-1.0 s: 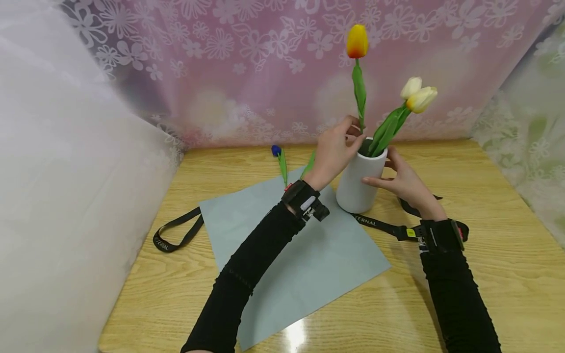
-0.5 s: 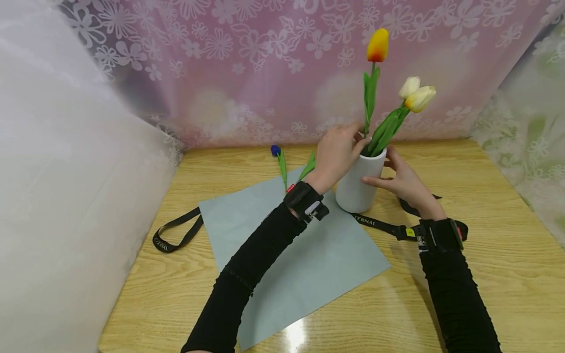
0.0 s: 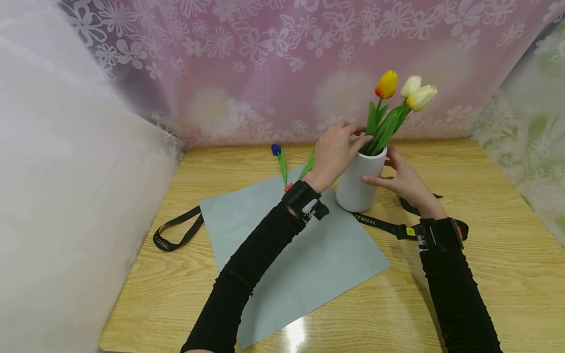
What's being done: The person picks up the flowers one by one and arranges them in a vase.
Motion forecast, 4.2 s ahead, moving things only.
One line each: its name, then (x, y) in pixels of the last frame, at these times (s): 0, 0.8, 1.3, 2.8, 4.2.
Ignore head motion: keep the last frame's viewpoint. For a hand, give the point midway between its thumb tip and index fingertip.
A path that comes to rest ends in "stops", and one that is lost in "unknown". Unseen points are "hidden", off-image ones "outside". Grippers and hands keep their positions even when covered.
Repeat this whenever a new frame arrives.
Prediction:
blue tulip: (309, 165) (309, 165) (309, 165) (303, 175) (302, 145)
left hand: (371, 134) (335, 133) (316, 149) (302, 183) (309, 160)

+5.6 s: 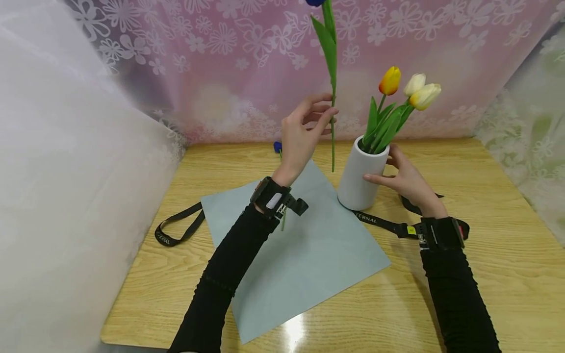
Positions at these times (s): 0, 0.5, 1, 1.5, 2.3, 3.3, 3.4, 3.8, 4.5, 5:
blue tulip: (334, 78) (346, 51) (375, 77) (375, 102) (393, 113) (380, 126) stops
blue tulip: (281, 160) (281, 160) (281, 160) (281, 160) (281, 160) (281, 160) (281, 160) (281, 160) (281, 160) (283, 180)
left hand: (338, 106) (352, 76) (379, 102) (390, 129) (388, 146) (362, 132) (358, 130) (334, 130) (296, 160) (290, 188)

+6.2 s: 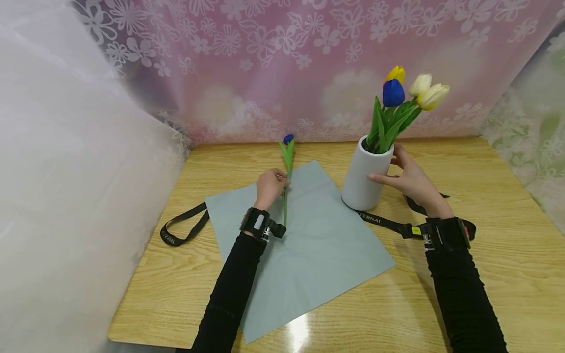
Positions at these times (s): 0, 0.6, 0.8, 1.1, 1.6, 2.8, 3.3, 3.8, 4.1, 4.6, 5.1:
blue tulip: (289, 174) (291, 156) (296, 151) (299, 142) (304, 122) (366, 53) (365, 79) (369, 101) (366, 104) (361, 125) (359, 125)
left hand: (293, 179) (298, 167) (301, 163) (305, 157) (311, 143) (370, 78) (372, 106) (372, 131) (371, 135) (373, 140) unknown

